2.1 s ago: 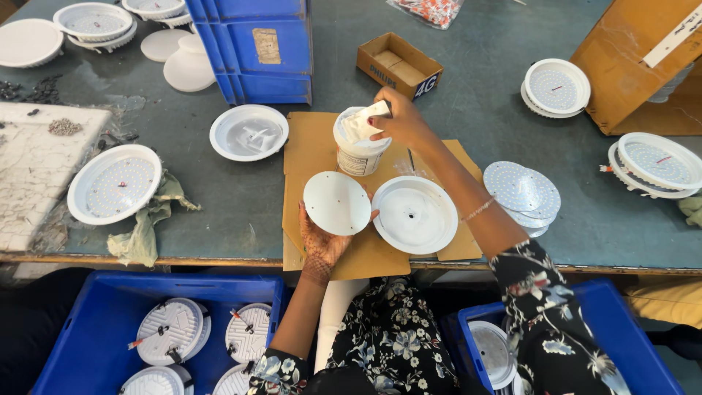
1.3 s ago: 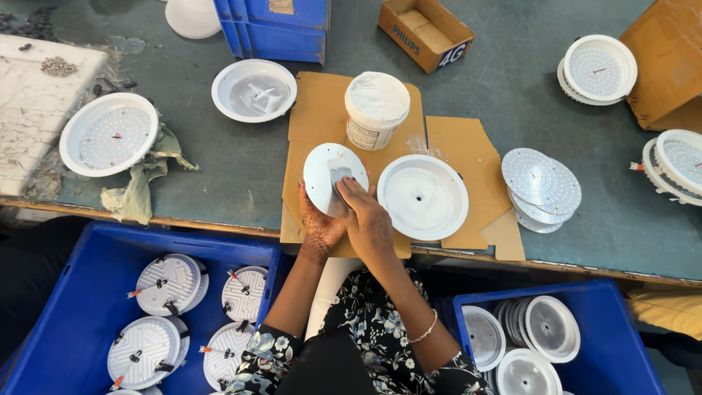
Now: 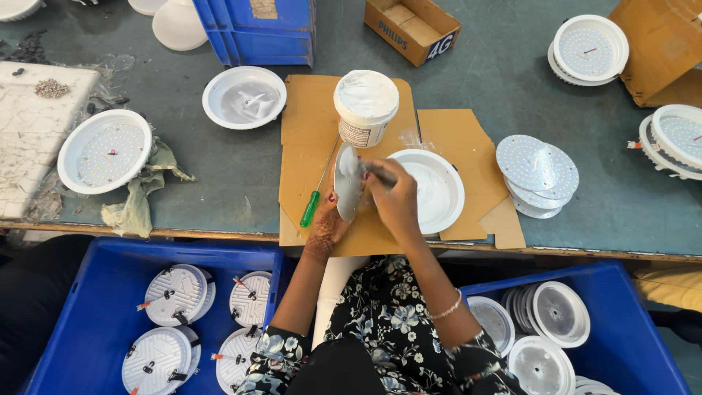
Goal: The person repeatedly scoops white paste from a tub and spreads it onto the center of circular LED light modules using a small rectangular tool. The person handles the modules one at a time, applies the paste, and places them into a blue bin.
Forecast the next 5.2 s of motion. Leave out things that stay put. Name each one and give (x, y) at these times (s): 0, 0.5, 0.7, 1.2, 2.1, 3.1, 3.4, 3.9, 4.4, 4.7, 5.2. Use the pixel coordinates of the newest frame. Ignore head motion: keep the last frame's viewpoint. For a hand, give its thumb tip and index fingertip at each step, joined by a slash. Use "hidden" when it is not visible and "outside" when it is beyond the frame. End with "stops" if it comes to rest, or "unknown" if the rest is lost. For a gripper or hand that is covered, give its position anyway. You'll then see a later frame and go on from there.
small rectangular metal scraper: (378, 173) (374, 168) (368, 179) (368, 174) (345, 200) (356, 166) (356, 193) (352, 185) (353, 198) (355, 188) (362, 180)
round flat LED board: (348, 182) (350, 184) (350, 183) (347, 180) (348, 178) (337, 176) (334, 179) (332, 174) (336, 176) stops
left hand: (332, 196)/(347, 169) (338, 194)/(349, 167) (338, 191)/(352, 170) (322, 178)/(347, 167) (312, 171)/(352, 163) (299, 176)/(335, 159) (294, 181)/(335, 160) (300, 178)/(333, 157) (304, 180)/(336, 159) (304, 180)/(338, 159) (308, 179)/(342, 161)
right hand: (370, 176)/(367, 163) (363, 172)/(364, 167) (359, 181)/(358, 165) (365, 177)/(356, 164) (352, 201)/(338, 190) (368, 165)/(354, 155) (370, 198)/(356, 186) (359, 185)/(358, 173) (355, 204)/(354, 198) (359, 192)/(356, 181) (362, 186)/(362, 177)

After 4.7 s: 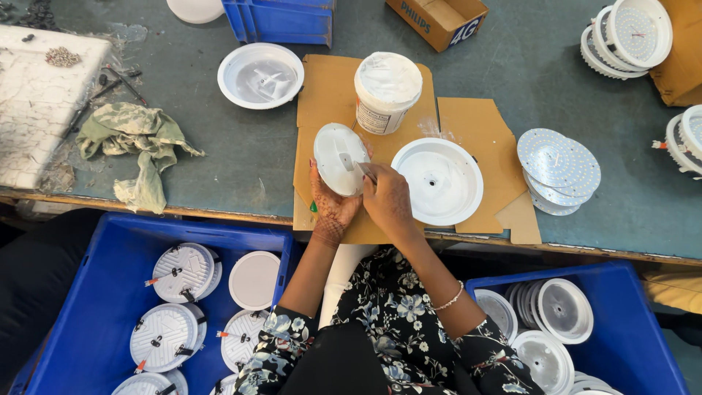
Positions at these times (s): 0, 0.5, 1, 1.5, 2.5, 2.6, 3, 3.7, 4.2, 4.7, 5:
small rectangular metal scraper: (361, 172) (368, 165) (364, 165) (368, 167) (328, 194) (339, 203) (612, 182) (625, 191) (612, 193) (608, 195) (604, 194)
round flat LED board: (341, 159) (343, 161) (343, 160) (342, 161) (344, 162) (347, 160) (375, 156) (416, 186) (414, 170) (516, 42) hidden
white round lamp housing: (437, 181) (437, 181) (437, 181) (437, 181) (437, 181) (437, 181) (437, 181) (413, 184) (411, 167) (516, 41) hidden
left hand: (309, 161)/(345, 142) (313, 161)/(349, 145) (313, 160)/(349, 145) (309, 159)/(347, 146) (303, 165)/(349, 146) (303, 163)/(351, 143) (343, 155)/(387, 131) (423, 197)/(423, 169) (387, 175)/(380, 166) (510, 42)/(470, 25) (496, 97)/(499, 86)
right hand: (365, 177)/(362, 165) (368, 170)/(369, 161) (364, 168)/(359, 159) (369, 168)/(360, 158) (337, 214)/(329, 180) (349, 216)/(342, 188) (611, 185)/(618, 189) (633, 193)/(637, 193) (620, 192)/(623, 189) (616, 191)/(615, 188) (614, 189)/(615, 187)

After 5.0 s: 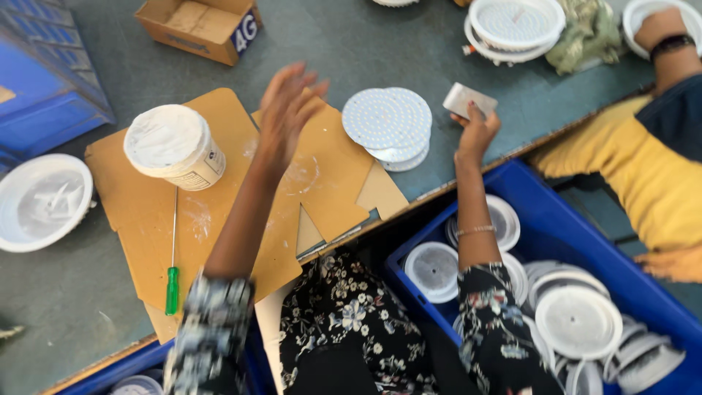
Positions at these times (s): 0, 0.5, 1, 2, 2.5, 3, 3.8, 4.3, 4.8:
small rectangular metal scraper: (469, 103) (496, 185) outside (613, 394) (420, 177) (254, 91) (200, 92) (202, 103) (206, 95)
white round lamp housing: hidden outside (587, 394) (616, 386) (356, 201) (273, 208) (266, 214) stops
left hand: (294, 77)/(299, 61) (227, 220)/(229, 213) (222, 213)/(225, 208) (269, 209)/(276, 204) (219, 192)/(253, 170) (257, 190)/(266, 179) (254, 189)/(264, 177) stops
right hand: (473, 94)/(475, 91) (501, 192)/(501, 186) outside (609, 373)/(609, 372) (430, 180)/(424, 172) (257, 98)/(260, 91) (203, 96)/(203, 85) (205, 102)/(181, 86) (210, 91)/(207, 75)

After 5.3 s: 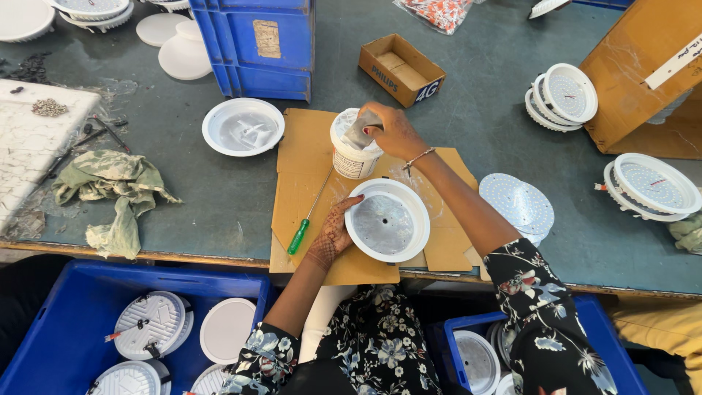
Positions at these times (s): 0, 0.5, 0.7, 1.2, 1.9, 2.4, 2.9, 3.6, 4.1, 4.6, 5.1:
small rectangular metal scraper: (363, 129) (367, 127) (373, 121) (412, 130) (393, 223) (421, 226) (426, 210) (394, 250) (424, 238) (403, 265) (419, 232)
white round lamp housing: (386, 221) (387, 220) (388, 220) (388, 222) (387, 229) (393, 228) (408, 235) (407, 227) (406, 226) (409, 234) (406, 232)
left hand: (360, 198)/(369, 193) (360, 199)/(368, 194) (360, 199)/(369, 194) (360, 198)/(369, 194) (360, 201)/(369, 195) (371, 199)/(377, 191) (400, 208)/(406, 192) (402, 190)/(413, 186) (400, 188)/(409, 185) (403, 203)/(406, 192) (397, 203)/(398, 191)
right hand: (365, 130)/(363, 117) (372, 126)/(373, 117) (379, 121)/(383, 114) (420, 133)/(413, 125) (399, 251)/(389, 229) (426, 232)/(425, 225) (426, 207)/(428, 215) (399, 254)/(383, 237) (435, 250)/(425, 233) (406, 271)/(404, 253) (421, 234)/(418, 221)

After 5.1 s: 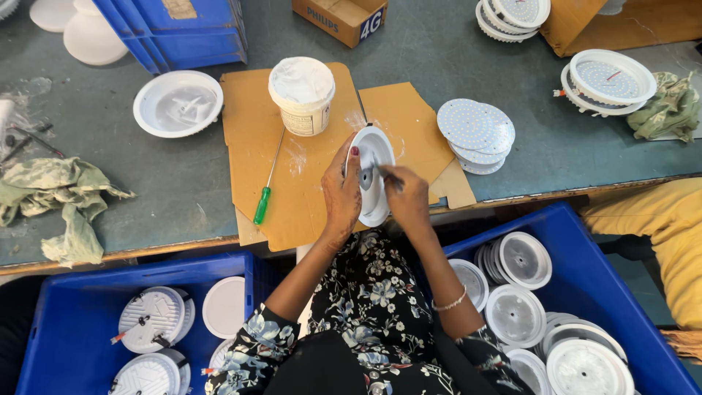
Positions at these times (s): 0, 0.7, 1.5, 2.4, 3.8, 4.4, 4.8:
small rectangular metal scraper: (386, 174) (369, 170) (353, 169) (359, 216) (383, 206) (367, 194) (375, 175)
left hand: (354, 149)/(355, 137) (340, 154)/(344, 142) (337, 158)/(343, 145) (333, 144)/(343, 137) (335, 143)/(342, 138) (336, 153)/(344, 143) (337, 152)/(344, 143)
right hand: (388, 176)/(383, 164) (375, 178)/(372, 159) (351, 173)/(354, 164) (362, 220)/(353, 202) (386, 207)/(378, 193) (365, 194)/(370, 166) (381, 185)/(380, 165)

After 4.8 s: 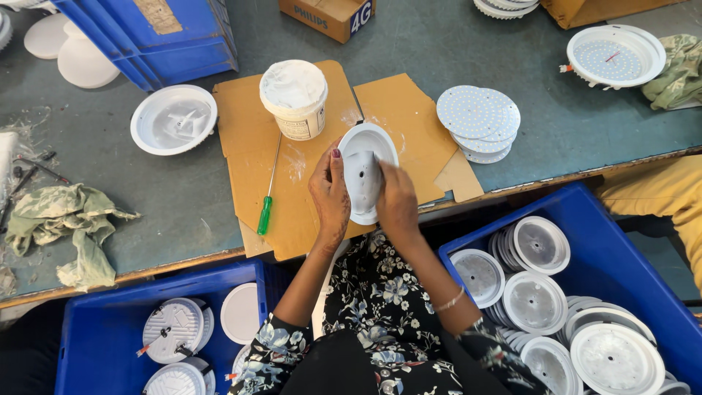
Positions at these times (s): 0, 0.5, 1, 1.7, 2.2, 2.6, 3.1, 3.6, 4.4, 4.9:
small rectangular metal scraper: (377, 171) (381, 157) (373, 186) (288, 86) (311, 59) (354, 76) (365, 155) (373, 154) (381, 171) (346, 175)
left hand: (335, 152)/(342, 141) (331, 153)/(340, 141) (319, 154)/(331, 151) (322, 166)/(322, 149) (323, 163)/(325, 148) (320, 165)/(324, 151) stops
right hand: (385, 181)/(381, 161) (390, 170)/(382, 156) (375, 192)/(369, 180) (300, 86)/(275, 74) (313, 60)/(318, 40) (359, 76)/(356, 64) (378, 160)/(364, 149) (387, 156)/(372, 152) (391, 171)/(382, 166) (344, 181)/(341, 173)

